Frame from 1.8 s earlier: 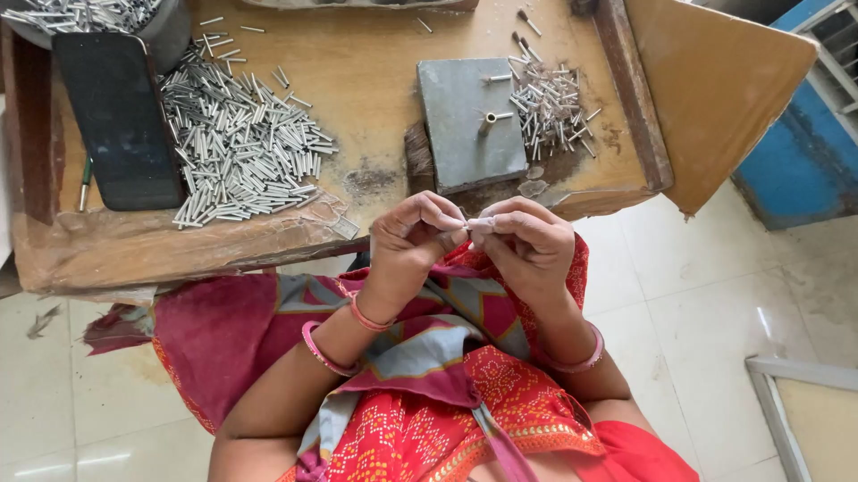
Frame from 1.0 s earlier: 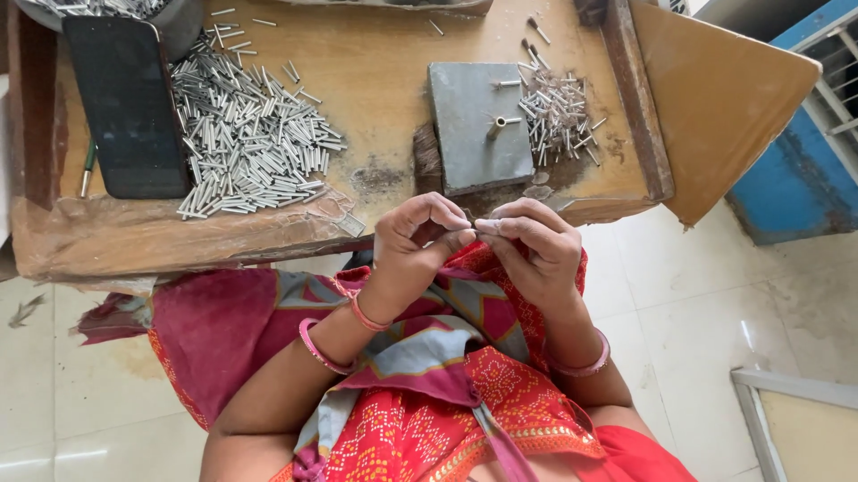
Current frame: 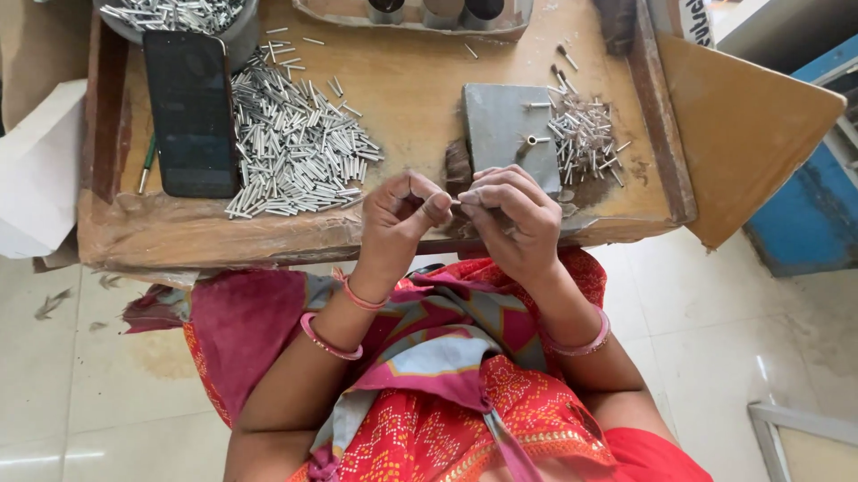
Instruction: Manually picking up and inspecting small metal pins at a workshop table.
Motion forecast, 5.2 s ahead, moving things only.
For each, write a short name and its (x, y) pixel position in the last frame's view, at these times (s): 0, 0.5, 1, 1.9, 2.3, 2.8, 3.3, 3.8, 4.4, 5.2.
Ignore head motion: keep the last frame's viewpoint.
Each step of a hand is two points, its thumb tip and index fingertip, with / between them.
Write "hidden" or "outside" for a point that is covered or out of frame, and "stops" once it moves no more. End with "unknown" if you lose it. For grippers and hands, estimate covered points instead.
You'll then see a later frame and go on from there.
small metal pin: (456, 202) (465, 218) (474, 224) (489, 192) hidden hidden hidden hidden hidden hidden
left hand: (444, 199)/(440, 206) (461, 216)/(449, 223) (467, 222)/(454, 232) (487, 196)/(475, 205) (458, 169)/(456, 157) (418, 101)/(440, 109) (444, 169)/(441, 158) (486, 209)/(495, 198) (490, 217)/(488, 223) (431, 180)/(437, 172)
right hand: (465, 201)/(472, 196) (472, 218)/(477, 213) (482, 225)/(488, 218) (491, 198)/(501, 195) (536, 158)/(545, 152) (461, 169)/(461, 154) (455, 169)/(457, 154) (496, 205)/(495, 213) (496, 228)/(508, 218) (504, 213)/(508, 211)

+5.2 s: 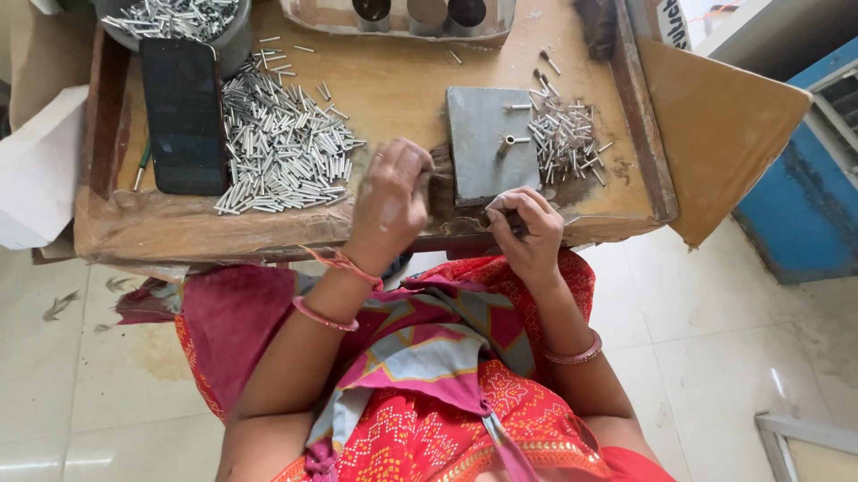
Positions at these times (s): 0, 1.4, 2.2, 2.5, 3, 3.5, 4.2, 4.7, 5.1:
left hand: (421, 177)/(426, 168) (488, 251)/(503, 246) (500, 262)/(494, 259) (501, 264)/(492, 261) (497, 262)/(489, 255) stops
right hand: (493, 208)/(496, 206) (530, 255)/(531, 249) (521, 257)/(519, 253) (516, 262)/(518, 255) (521, 265)/(531, 259) (516, 265)/(520, 258) (511, 255)/(518, 248) (510, 258)/(513, 250) (509, 259)/(511, 251)

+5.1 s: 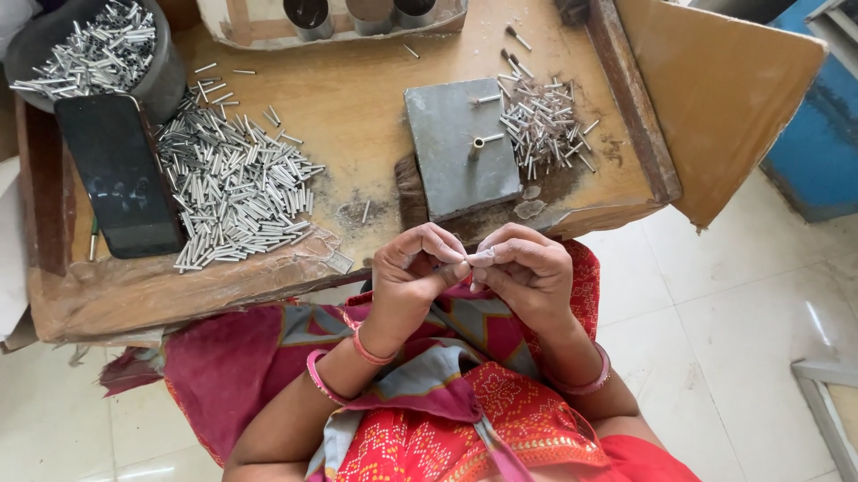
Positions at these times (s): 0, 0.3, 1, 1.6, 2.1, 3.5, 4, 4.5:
left hand: (468, 269)/(455, 265) (466, 266)/(454, 262) (467, 261)/(455, 256) (468, 257)/(458, 252) (470, 257)/(460, 249) (463, 279)/(471, 252) (467, 263)/(456, 256) (474, 265)/(465, 260)
right hand: (477, 267)/(477, 260) (474, 265)/(476, 256) (474, 259)/(478, 252) (475, 256)/(480, 247) (479, 255)/(481, 247) (486, 268)/(479, 259) (495, 260)/(492, 253) (497, 258)/(496, 252)

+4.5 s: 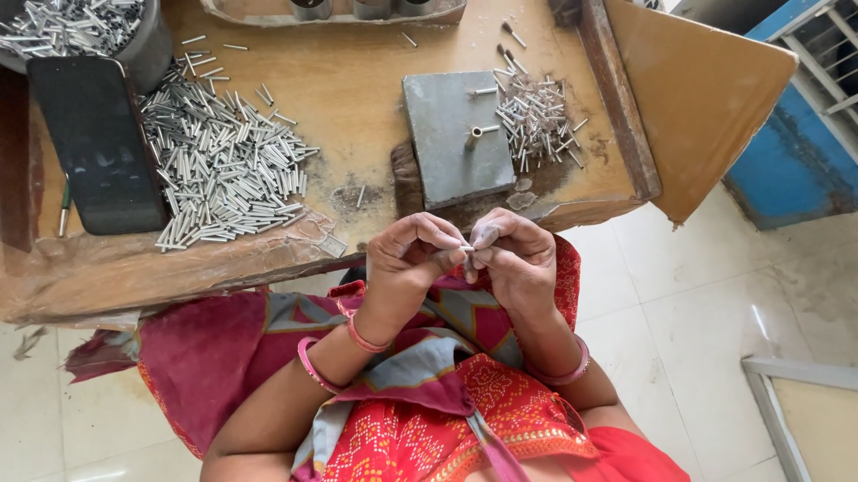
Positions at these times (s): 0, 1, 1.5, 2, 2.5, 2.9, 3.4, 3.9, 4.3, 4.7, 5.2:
small metal pin: (466, 249) (462, 237) (468, 244) (468, 247) (462, 239) (459, 174) hidden hidden hidden hidden hidden
left hand: (463, 255)/(455, 250) (460, 247)/(451, 242) (457, 245)/(452, 243) (460, 249)/(448, 246) (457, 235)/(450, 243) (428, 180)/(420, 180) (409, 119)/(402, 123) (384, 130)/(374, 125) (399, 168)/(395, 157) (415, 203)/(419, 166) (426, 216)/(431, 210)
right hand: (486, 249)/(484, 243) (477, 242)/(474, 234) (476, 247)/(479, 230) (473, 246)/(481, 240) (464, 234)/(469, 228) (473, 169)/(474, 168) (477, 140)/(478, 136) (410, 168)/(407, 157) (409, 168)/(410, 155) (442, 180)/(440, 179) (447, 217)/(455, 203)

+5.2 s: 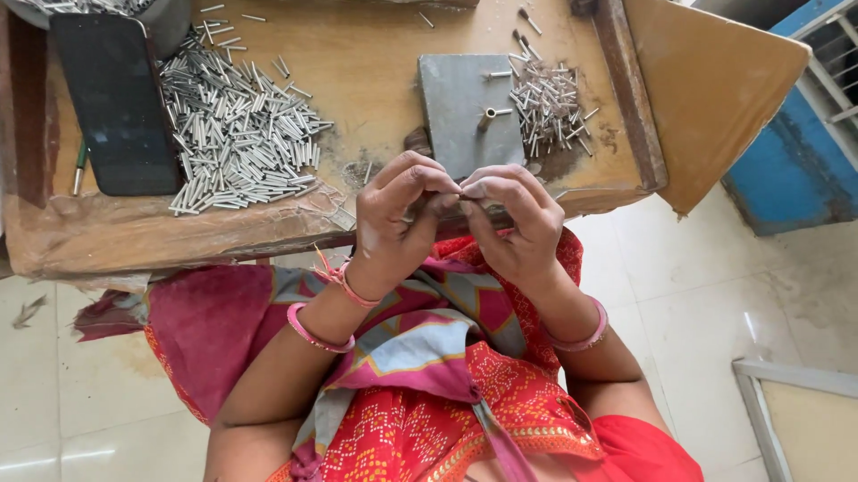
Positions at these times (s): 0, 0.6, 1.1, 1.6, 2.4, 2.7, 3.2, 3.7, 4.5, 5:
small metal pin: (367, 171) hidden hidden hidden hidden (463, 207) (469, 221) (462, 216) (472, 224) (463, 208)
left hand: (444, 196)/(450, 189) (374, 158)/(368, 161) (407, 189)/(403, 181) (368, 186)/(377, 168) (450, 230)/(459, 213) (452, 223)/(460, 215) (464, 228)/(451, 225) (456, 225)/(446, 217) (462, 224)/(458, 229) (458, 214)/(459, 205)
right hand: (465, 198)/(475, 183) (423, 166)/(422, 150) (435, 202)/(436, 194) (457, 211)/(464, 206) (480, 222)/(468, 205) (482, 223)/(483, 216) (481, 222)/(484, 215) (476, 219)/(485, 188) (466, 229)/(472, 217) (467, 216)/(488, 193)

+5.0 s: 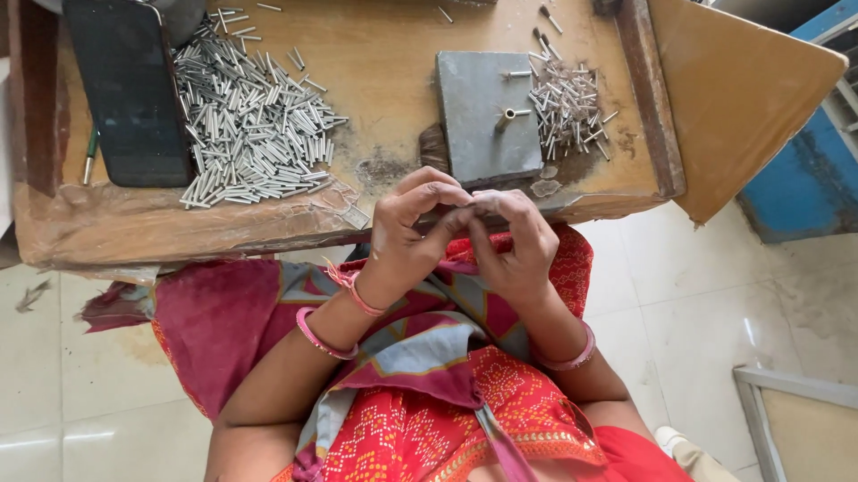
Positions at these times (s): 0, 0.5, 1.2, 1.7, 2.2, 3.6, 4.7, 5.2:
small metal pin: (472, 205) (473, 221) (467, 217) hidden hidden (443, 220) (515, 125) (515, 125)
left hand: (466, 211)/(467, 202) (470, 228)/(466, 223) (457, 226)/(462, 215) (416, 249)/(418, 240) (396, 212)/(398, 198) (432, 223)/(427, 220) (428, 181)/(425, 169) (392, 145)/(416, 102)
right hand: (475, 213)/(498, 191) (473, 219)/(482, 216) (478, 221)/(484, 212) (442, 215)/(447, 211) (434, 185)/(433, 173) (456, 218)/(458, 210) (447, 190)/(444, 172) (442, 162)/(439, 148)

